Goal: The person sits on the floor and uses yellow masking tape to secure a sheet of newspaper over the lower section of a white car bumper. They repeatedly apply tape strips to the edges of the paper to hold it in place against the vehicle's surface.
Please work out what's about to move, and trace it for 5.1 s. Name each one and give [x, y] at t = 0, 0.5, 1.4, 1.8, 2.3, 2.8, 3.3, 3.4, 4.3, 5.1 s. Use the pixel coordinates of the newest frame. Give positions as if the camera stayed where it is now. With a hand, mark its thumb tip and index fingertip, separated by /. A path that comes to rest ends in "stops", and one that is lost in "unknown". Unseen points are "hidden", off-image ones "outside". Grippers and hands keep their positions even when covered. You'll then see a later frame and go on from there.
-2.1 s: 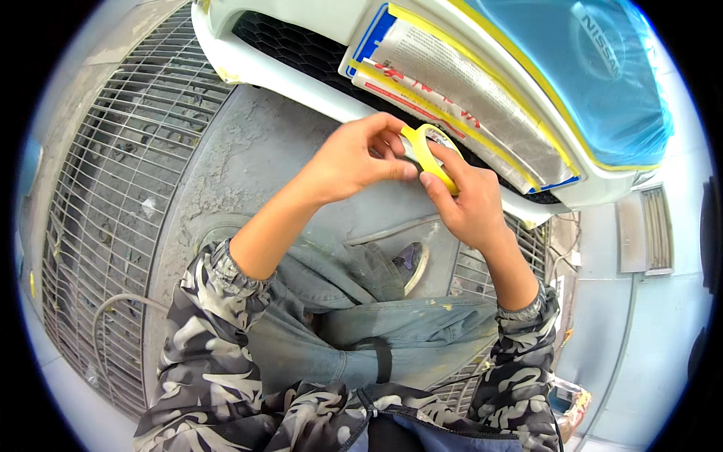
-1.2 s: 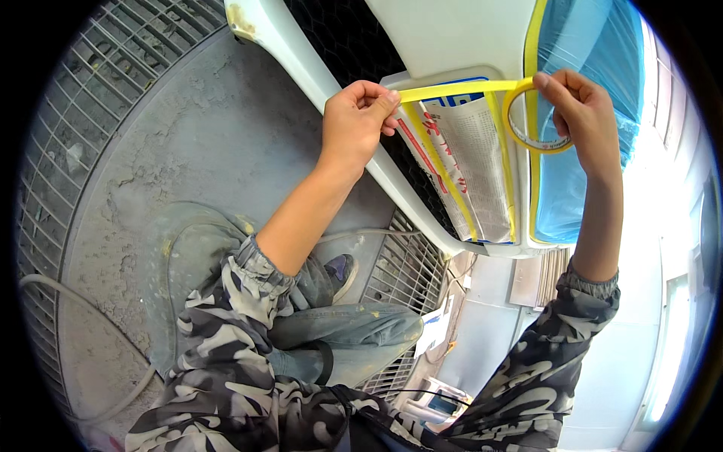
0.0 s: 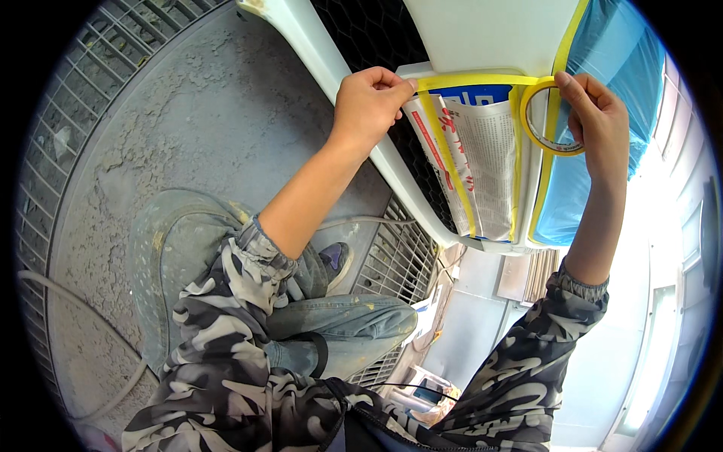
yellow masking tape roll: [556, 116] [561, 121] [563, 127] [561, 133] [552, 168] [561, 178] [540, 216] [539, 219] [346, 289] [343, 289]
left hand: [414, 85]/[408, 93] [434, 101]/[440, 81] [469, 119]/[493, 86] [493, 109]/[526, 81] [508, 95]/[536, 83] [526, 95]/[556, 107] [532, 112]/[559, 128] [532, 113]/[558, 128] [503, 113]/[548, 96] [438, 124]/[490, 105]
right hand: [555, 78]/[555, 94] [561, 77]/[559, 94] [565, 76]/[564, 101] [571, 92]/[563, 116] [575, 142]/[556, 150] [590, 169]/[563, 169] [557, 191]/[541, 204] [555, 193]/[539, 209] [353, 274]/[346, 291] [351, 275]/[342, 291]

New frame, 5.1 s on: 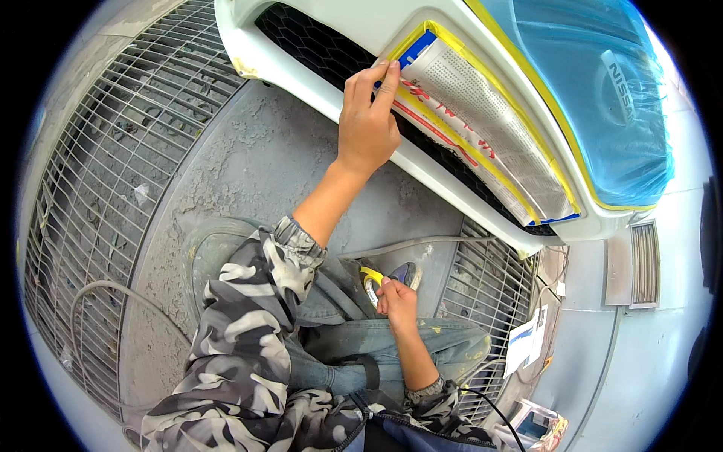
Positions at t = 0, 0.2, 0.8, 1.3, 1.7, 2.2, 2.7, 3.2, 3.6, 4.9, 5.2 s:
yellow masking tape roll: [378, 292] [379, 292] [438, 241] [465, 117] [497, 49] [511, 37] [510, 38] [515, 35] [517, 40] [481, 72] [473, 28]
left hand: [379, 105]/[399, 65] [371, 116]/[384, 75] [381, 111]/[396, 110] [392, 140]/[396, 140] [366, 97]/[373, 106] [372, 94]/[384, 104] [384, 86]/[391, 97] [392, 71]/[404, 80] [421, 50]/[422, 58] [401, 105]/[397, 112] [359, 86]/[359, 93]
right hand: [385, 278]/[379, 294] [386, 277]/[379, 294] [432, 249]/[439, 254] [455, 126]/[477, 132] [460, 44]/[494, 45] [465, 9]/[506, 25] [462, 8]/[505, 23] [468, 2]/[508, 21] [470, 6]/[508, 26] [446, 69]/[483, 70] [426, 23]/[468, 25]

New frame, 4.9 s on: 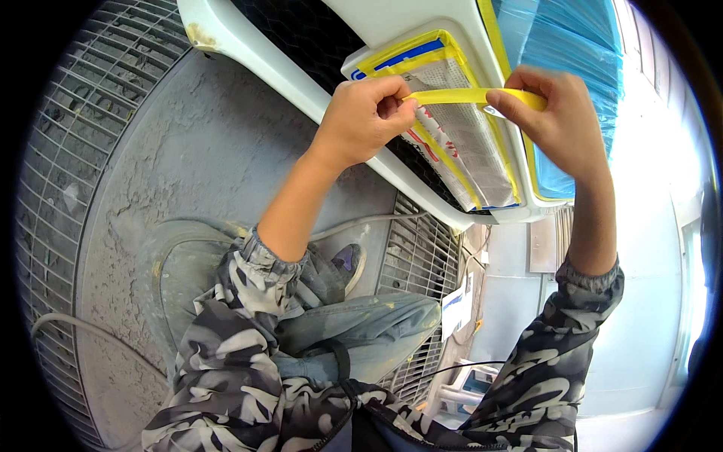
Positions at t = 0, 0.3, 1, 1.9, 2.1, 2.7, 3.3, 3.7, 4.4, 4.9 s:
yellow masking tape roll: [517, 106] [515, 58] [518, 60] [523, 57] [522, 62] [519, 123] [518, 145] [510, 147] [520, 156] [467, 254]
left hand: [411, 107]/[402, 111] [355, 72]/[351, 80] [366, 73]/[354, 86] [443, 38]/[430, 49] [442, 30]/[428, 44] [465, 60]/[460, 75] [461, 36]/[448, 37] [495, 61]/[474, 55] [508, 80]/[487, 72] [497, 42]/[465, 35]
right hand: [493, 96]/[511, 99] [474, 37]/[502, 48] [479, 22]/[507, 37] [482, 12]/[522, 40] [486, 19]/[518, 46] [515, 99]/[520, 118] [527, 122]/[520, 146] [522, 118]/[515, 143] [538, 136]/[518, 150] [477, 251]/[464, 260]

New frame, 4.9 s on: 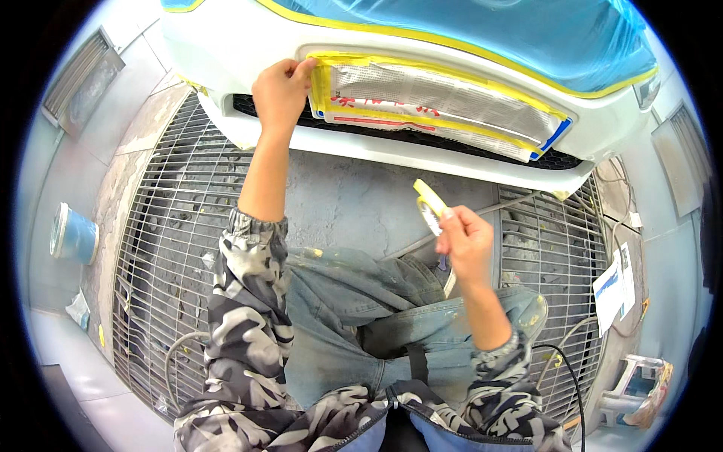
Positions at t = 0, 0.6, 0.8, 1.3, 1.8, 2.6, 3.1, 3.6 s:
yellow masking tape roll: [435, 217] [516, 232] [530, 229] [561, 225] [600, 164] [545, 195] [501, 237] [502, 237]
left hand: [315, 61]/[306, 76] [339, 51]/[347, 63] [346, 58]/[352, 70] [539, 201]/[535, 192] [573, 126]/[570, 125] [515, 156]/[512, 154] [439, 216]/[437, 214] [438, 222]/[435, 220]
right hand: [446, 210]/[438, 224] [522, 223]/[514, 236] [537, 225]/[527, 237] [559, 232]/[557, 234] [599, 151]/[603, 159] [542, 194]/[544, 200] [481, 236]/[479, 233] [484, 237]/[481, 234]

